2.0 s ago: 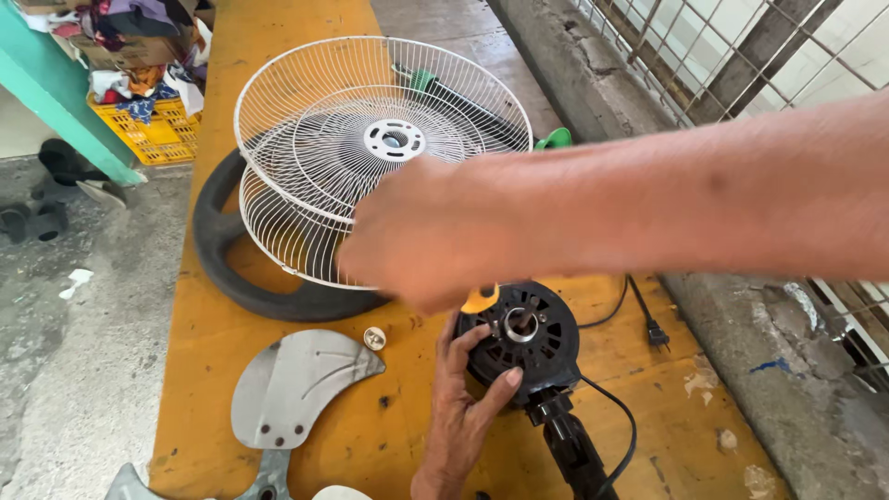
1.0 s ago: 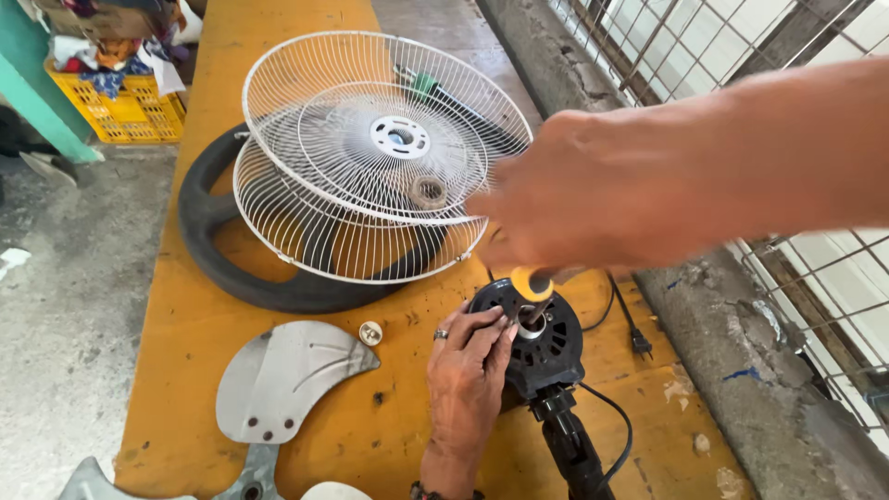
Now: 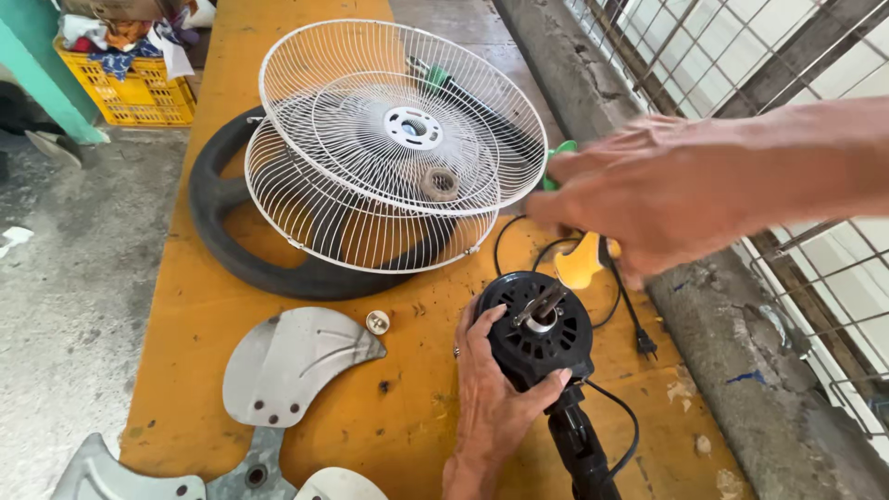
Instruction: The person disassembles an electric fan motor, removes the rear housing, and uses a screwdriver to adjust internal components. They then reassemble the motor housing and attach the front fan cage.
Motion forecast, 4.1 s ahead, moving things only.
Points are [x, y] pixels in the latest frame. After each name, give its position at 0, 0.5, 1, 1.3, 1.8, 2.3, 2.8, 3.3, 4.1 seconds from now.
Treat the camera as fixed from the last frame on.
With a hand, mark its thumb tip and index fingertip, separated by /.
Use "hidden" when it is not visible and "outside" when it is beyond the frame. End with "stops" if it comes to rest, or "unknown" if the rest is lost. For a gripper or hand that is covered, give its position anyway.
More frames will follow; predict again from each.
yellow and black screwdriver: [581, 260] [606, 275] [540, 263] [566, 233] [602, 193] [589, 351] hidden hidden hidden
black fan motor with housing: [538, 336] [536, 331] [540, 328] [550, 359] [536, 325] [525, 326] stops
small metal screw: [517, 321] [517, 321] [517, 321] hidden hidden hidden [456, 291] stops
left hand: [563, 375]/[496, 304] [562, 377]/[486, 300] [564, 369]/[502, 301] [513, 338]/[510, 324] [474, 304]/[471, 299] [447, 305]/[457, 305] [449, 293]/[467, 295] [463, 280]/[473, 285] [447, 297]/[462, 294]
right hand: [592, 270]/[610, 240] [615, 288]/[669, 290] [559, 254]/[542, 234] [554, 260]/[528, 240] [637, 224]/[606, 184] [586, 367]/[590, 348] [546, 301]/[534, 287] [549, 295]/[535, 283] [536, 287]/[526, 280]

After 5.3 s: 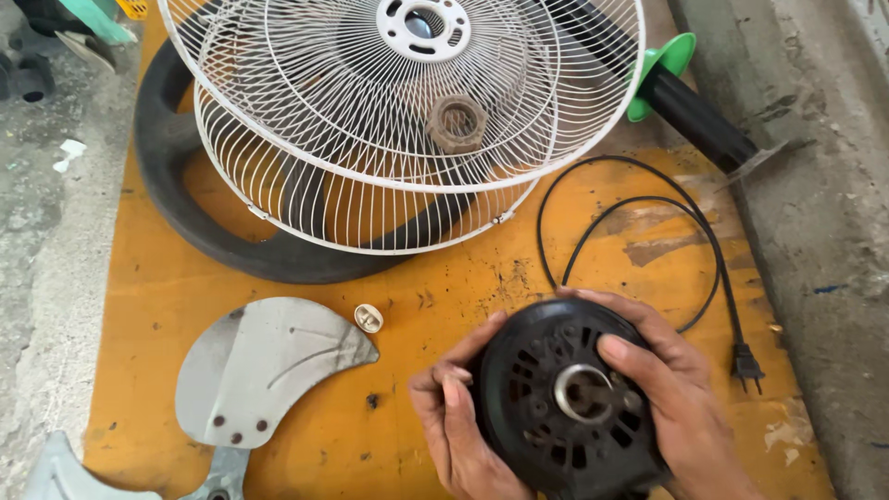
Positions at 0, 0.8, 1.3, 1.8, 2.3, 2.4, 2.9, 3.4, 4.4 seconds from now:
yellow and black screwdriver: hidden hidden hidden [697, 446] [714, 405] [835, 400] hidden [530, 450] [688, 441]
black fan motor with housing: [569, 399] [575, 384] [578, 394] [581, 412] [580, 424] [580, 420] [579, 420] [586, 413] [581, 410]
small metal screw: [457, 372] [539, 395] [541, 403] [542, 412] [544, 421] [549, 414] [547, 415] [552, 409] [549, 405]
left hand: [448, 382]/[465, 377] [539, 407]/[530, 401] [550, 411]/[540, 395] [548, 412]/[543, 387] [550, 439]/[536, 402] [552, 438]/[536, 400] [550, 436]/[536, 394] [558, 431]/[543, 392] [548, 424]/[538, 386]
right hand: [609, 346]/[582, 300] [616, 337]/[589, 302] [614, 338]/[586, 300] [716, 374]/[709, 311] [727, 442]/[751, 406] [805, 422]/[832, 385] [639, 46]/[625, 64] [469, 210]/[472, 197] [703, 89]/outside

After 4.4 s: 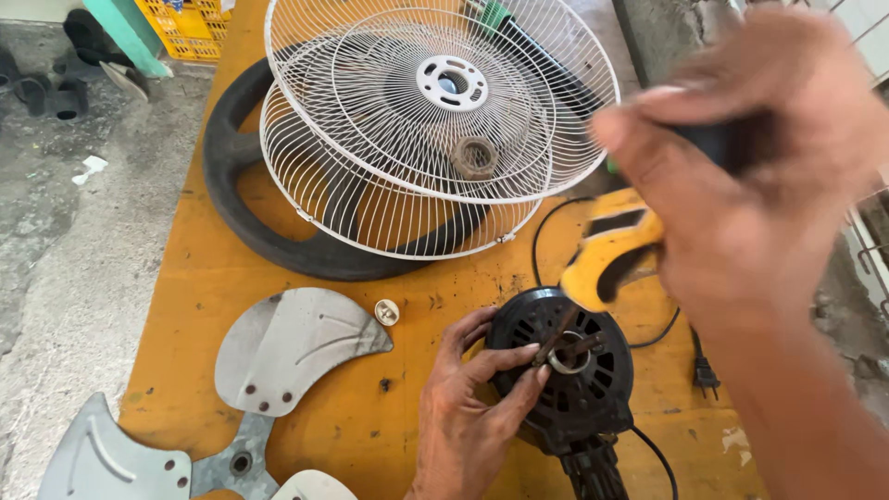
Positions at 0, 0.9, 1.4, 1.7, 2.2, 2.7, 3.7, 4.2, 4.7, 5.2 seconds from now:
yellow and black screwdriver: [615, 239] [614, 267] [622, 255] [614, 243] [622, 296] [673, 314] [683, 364] [724, 347] [713, 396] outside
black fan motor with housing: [563, 367] [562, 369] [563, 367] [569, 372] [567, 371] [574, 375] [585, 390] [580, 397] [582, 407] [580, 407]
left hand: [538, 376]/[530, 347] [542, 379]/[526, 346] [547, 377]/[488, 310] [554, 382]/[508, 320] [550, 383]/[492, 317] [546, 374]/[499, 317] [558, 364]/[539, 338] [547, 363]/[541, 340] [541, 371]/[545, 347] [539, 380]/[543, 353]
right hand: [624, 114]/[650, 55] [572, 203]/[614, 112] [620, 190]/[655, 150] [641, 168]/[681, 143] [594, 200]/[667, 178] [621, 212]/[750, 204] [618, 276]/[667, 212] [646, 221]/[751, 176] [657, 287]/[727, 239] [845, 493]/[746, 333]

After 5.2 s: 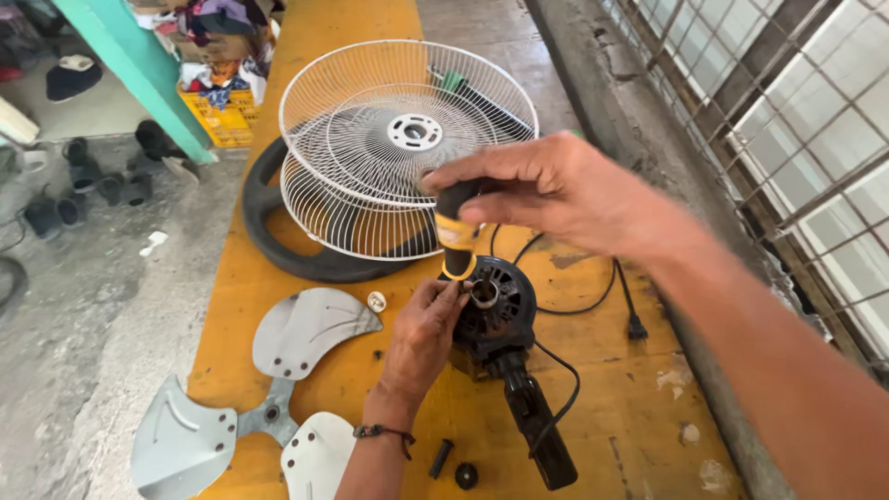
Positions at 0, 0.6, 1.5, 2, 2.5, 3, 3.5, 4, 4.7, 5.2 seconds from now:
yellow and black screwdriver: [457, 233] [469, 235] [464, 227] [467, 232] [485, 245] [449, 258] [441, 267] [549, 223] [533, 233] [523, 230]
black fan motor with housing: [492, 311] [492, 310] [489, 307] [493, 308] [491, 313] [489, 310] [485, 331] [482, 316] [494, 308] [500, 309]
left hand: [463, 297]/[463, 277] [463, 297]/[464, 276] [462, 295]/[463, 275] [463, 295]/[464, 275] [461, 300]/[462, 281] [458, 301]/[463, 284] [461, 299]/[464, 280] [455, 316]/[441, 285] [512, 321]/[468, 266] [518, 304]/[475, 242]
right hand: [450, 213]/[432, 177] [455, 222]/[494, 188] [439, 208]/[446, 164] [431, 219]/[416, 173] [440, 230]/[465, 255] [392, 262]/[402, 266] [402, 180]/[419, 239] [567, 99]/[569, 167] [517, 145]/[534, 198] [532, 126]/[516, 182]

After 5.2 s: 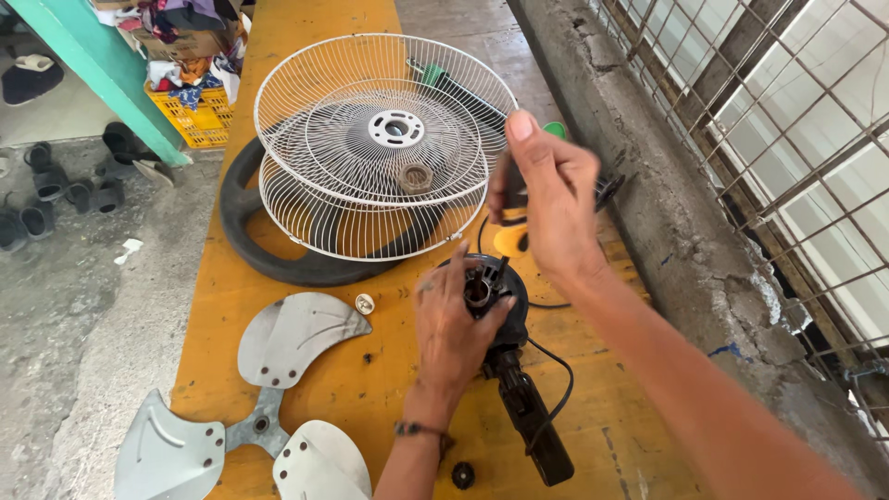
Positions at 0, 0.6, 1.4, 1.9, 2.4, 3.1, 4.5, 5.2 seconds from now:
yellow and black screwdriver: [513, 229] [478, 229] [496, 223] [502, 211] [473, 209] [444, 242] [517, 200] [515, 202]
left hand: [509, 302]/[463, 242] [501, 286]/[490, 270] [503, 281]/[495, 267] [501, 281]/[496, 267] [503, 284]/[492, 272] [496, 285]/[491, 277] [503, 311]/[471, 257] [503, 310]/[472, 257]
right hand: [518, 123]/[504, 180] [398, 181]/[426, 206] [479, 209]/[462, 185] [458, 212]/[472, 173] [441, 256]/[408, 196] [432, 264]/[408, 224] [507, 177]/[510, 151] [502, 183]/[508, 155]

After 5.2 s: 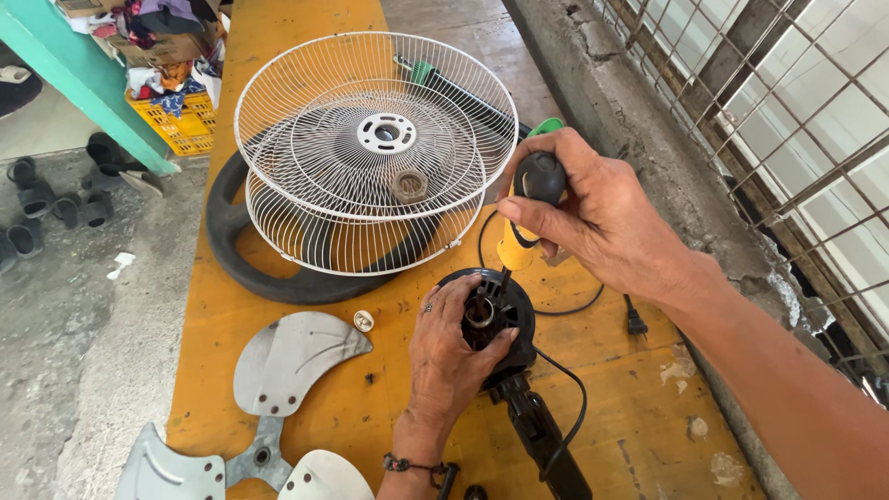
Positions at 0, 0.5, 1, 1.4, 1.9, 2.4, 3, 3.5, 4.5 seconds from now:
yellow and black screwdriver: [524, 226] [519, 245] [514, 241] [526, 229] [512, 254] [506, 257] [503, 261] [518, 249] [559, 235]
black fan motor with housing: [493, 324] [494, 321] [498, 328] [502, 333] [504, 330] [505, 330] [508, 335] [507, 333] [538, 359]
left hand: [511, 333]/[474, 278] [511, 331]/[477, 277] [518, 297]/[498, 293] [519, 299]/[501, 294] [515, 297]/[498, 293] [515, 299]/[501, 291] [515, 305]/[502, 290] [515, 305]/[502, 293] [549, 279]/[541, 223]
right hand: [509, 207]/[513, 173] [481, 244]/[499, 199] [478, 263]/[485, 197] [504, 217]/[513, 171] [485, 236]/[461, 207] [466, 244]/[465, 199] [494, 280]/[459, 203] [484, 243]/[477, 203] [518, 272]/[502, 202]

